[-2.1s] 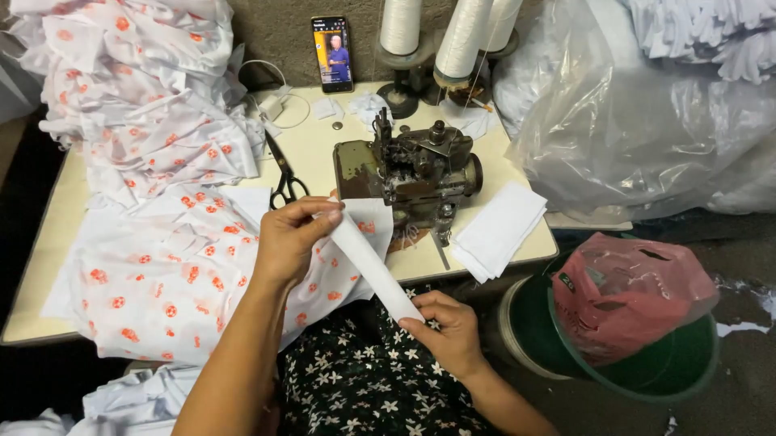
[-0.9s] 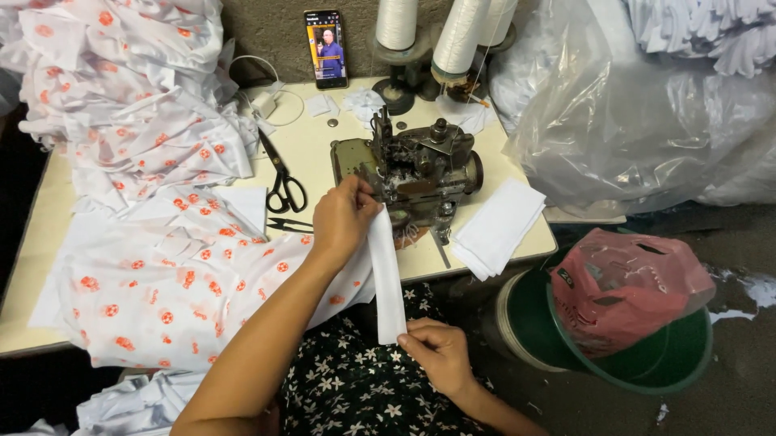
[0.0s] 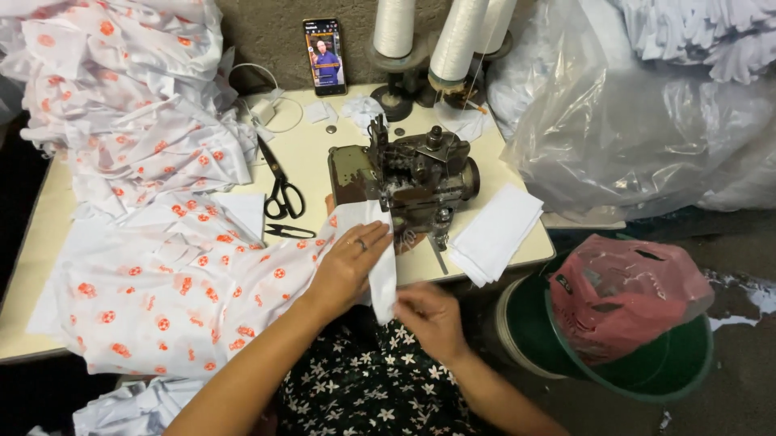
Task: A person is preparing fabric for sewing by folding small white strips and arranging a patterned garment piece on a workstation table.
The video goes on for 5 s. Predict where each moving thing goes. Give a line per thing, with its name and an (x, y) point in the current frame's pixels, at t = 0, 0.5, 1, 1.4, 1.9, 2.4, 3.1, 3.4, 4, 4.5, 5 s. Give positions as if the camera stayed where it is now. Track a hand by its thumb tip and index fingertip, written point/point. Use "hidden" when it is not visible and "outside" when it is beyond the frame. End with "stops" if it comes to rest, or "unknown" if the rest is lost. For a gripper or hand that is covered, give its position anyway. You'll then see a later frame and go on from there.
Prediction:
folded white fabric strip: (382, 264) (372, 243) (381, 225) (377, 209) (365, 188) (360, 180) (349, 185) (372, 244) (356, 320) (300, 317) hidden
white garment with orange print: (236, 281) (238, 280) (248, 269) (249, 265) (244, 264) (242, 264) (221, 284) (227, 291) (217, 292) (214, 295) (193, 298)
left hand: (363, 269)/(391, 236) (382, 241)/(386, 230) (393, 252)/(392, 233) (385, 246)/(393, 233) (384, 234)/(388, 232) (387, 232)/(387, 228) (349, 186)/(334, 170) (383, 255)/(380, 238) (348, 295)/(346, 263) (194, 271)/(163, 251) (117, 251)/(119, 250)
right hand: (393, 307)/(390, 298) (400, 245)/(386, 239) (402, 236)/(392, 234) (402, 233)/(392, 235) (398, 238)/(390, 240) (411, 250)/(405, 241) (349, 306)/(355, 268) (334, 318)/(342, 286) (354, 311)/(357, 299) (297, 325)/(288, 306) (225, 317)/(241, 262)

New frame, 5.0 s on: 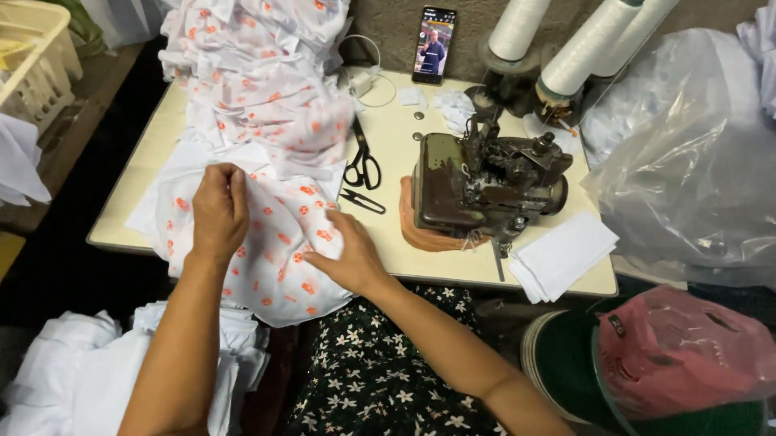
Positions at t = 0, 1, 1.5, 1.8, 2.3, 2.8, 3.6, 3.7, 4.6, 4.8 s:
white garment with orange print: (273, 236) (291, 138) stops
orange-printed white fabric piece: hidden (309, 259) (265, 251) (265, 250) (265, 250) (259, 247) (268, 250) (267, 250) (338, 274) (352, 267)
left hand: (235, 174)/(236, 174) (254, 158)/(253, 148) (200, 251)/(190, 254) (230, 253)/(213, 231) (232, 251)/(224, 229) (226, 270)/(219, 267) (198, 260)/(198, 266) (248, 259)/(253, 261) (264, 216)/(264, 223) (221, 157)/(221, 177)
right hand: (306, 259)/(327, 214) (398, 312)/(401, 294) (305, 284)/(301, 245) (297, 289)/(301, 243) (264, 250)/(267, 227) (243, 248)/(259, 211) (260, 284)/(250, 255) (246, 296)/(246, 261) (433, 262)/(428, 252) (515, 275)/(500, 263)

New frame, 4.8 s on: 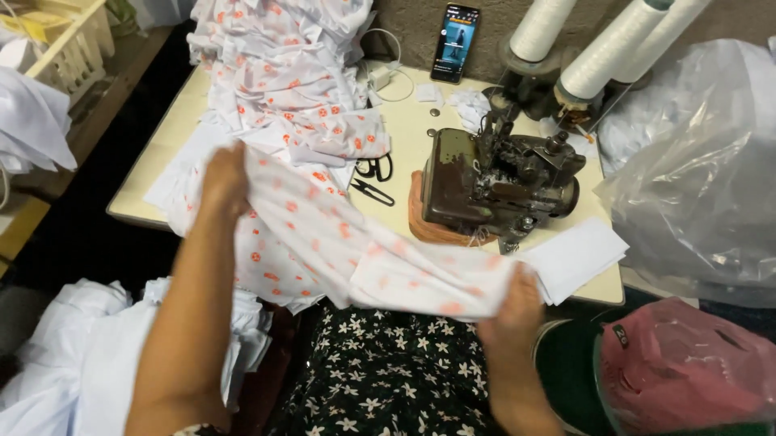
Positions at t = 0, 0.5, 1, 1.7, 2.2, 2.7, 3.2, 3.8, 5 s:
orange-printed white fabric piece: (358, 254) (455, 317) (416, 290) (348, 324) (334, 268) (314, 255) (331, 271) (468, 324) (334, 273)
left hand: (239, 139)/(238, 159) (358, 258)/(350, 228) (418, 249)/(429, 261) (335, 281)/(341, 285) (235, 236)/(233, 237) (264, 231)/(268, 234) (221, 224)/(228, 231) (430, 280)/(420, 219) (349, 202)/(348, 196)
right hand: (519, 273)/(505, 261) (460, 274)/(456, 274) (429, 293)/(435, 281) (376, 341)/(353, 315) (373, 196)/(367, 181) (269, 248)/(277, 234) (444, 262)/(442, 259) (479, 282)/(470, 278) (381, 278)/(382, 272)

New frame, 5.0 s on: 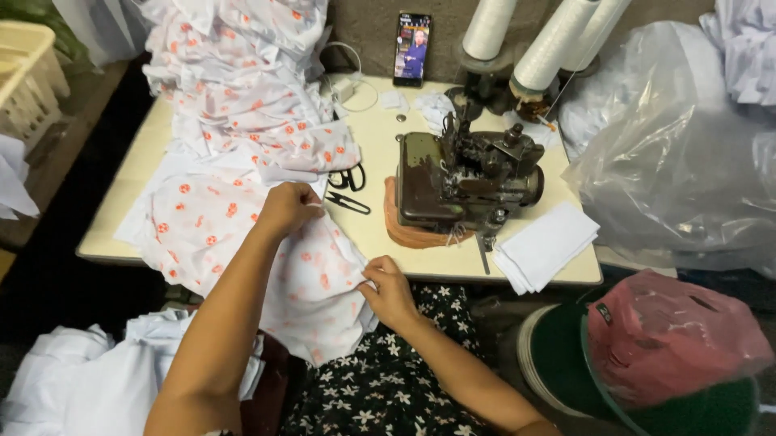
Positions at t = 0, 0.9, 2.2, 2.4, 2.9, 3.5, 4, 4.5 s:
orange-printed white fabric piece: (313, 285) (335, 288) (369, 273) (371, 272) (365, 252) (398, 274) stops
left hand: (320, 213)/(318, 207) (251, 236)/(252, 228) (271, 242)/(252, 233) (274, 240)/(256, 233) (255, 188)/(239, 192) (449, 191)/(446, 173) (446, 199)/(436, 194) (463, 232)/(452, 198)
right hand: (361, 285)/(361, 278) (432, 294)/(431, 289) (479, 257)/(485, 259) (482, 255)/(490, 261) (460, 277)/(475, 275) (429, 266)/(419, 262) (417, 293)/(415, 287) (438, 295)/(433, 280)

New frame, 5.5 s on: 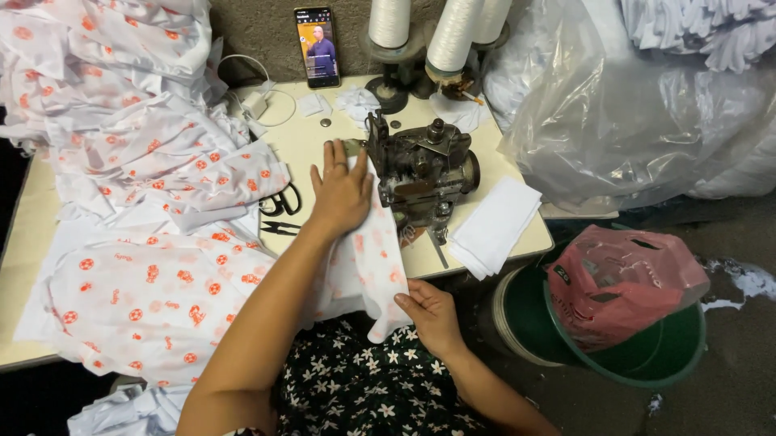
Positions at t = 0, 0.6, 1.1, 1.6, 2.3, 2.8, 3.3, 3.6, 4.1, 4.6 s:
orange-printed white fabric piece: (358, 254) (350, 246) (328, 231) (350, 267) (343, 338) (334, 318) (331, 288) (318, 281) (303, 281) (316, 299)
left hand: (372, 174)/(363, 146) (347, 137)/(345, 141) (292, 140)/(290, 146) (266, 242)/(275, 243) (296, 247)/(308, 244) (243, 254)/(250, 256) (329, 254)/(321, 232) (346, 225)/(344, 232) (291, 227)/(292, 223) (247, 270)/(246, 258)
right hand: (396, 298)/(392, 282) (393, 291)/(391, 274) (360, 253)/(359, 235) (414, 243)/(412, 239) (404, 317)/(404, 260) (437, 322)/(422, 306) (347, 242)/(338, 220) (356, 240)/(356, 199) (361, 290)/(361, 280) (421, 284)/(422, 272)

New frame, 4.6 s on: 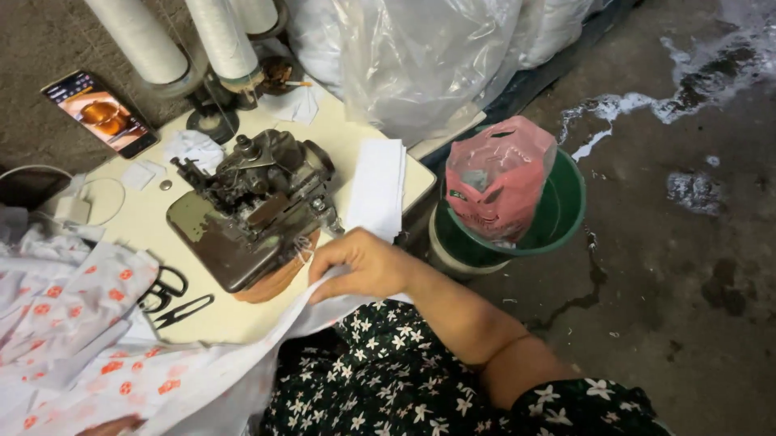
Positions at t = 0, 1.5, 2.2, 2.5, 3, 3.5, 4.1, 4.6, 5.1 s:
orange-printed white fabric piece: (224, 375) (169, 363) (259, 320) (240, 324) (248, 311) (254, 292) (244, 276) (223, 278) (235, 311)
left hand: (142, 389)/(136, 378) outside (254, 240)/(247, 238) (289, 255)/(256, 233) (254, 246)/(235, 225) (227, 212)/(208, 193) (193, 184)/(188, 184) (133, 192)/(139, 202) (149, 313)/(158, 332)
right hand: (312, 302)/(307, 291) (286, 287)/(279, 258) (294, 304)/(298, 306) (300, 308)/(300, 311) (310, 298)/(295, 293) (305, 290)/(291, 281) (305, 289)/(292, 276) (270, 292)/(256, 276) (289, 274)/(281, 273)

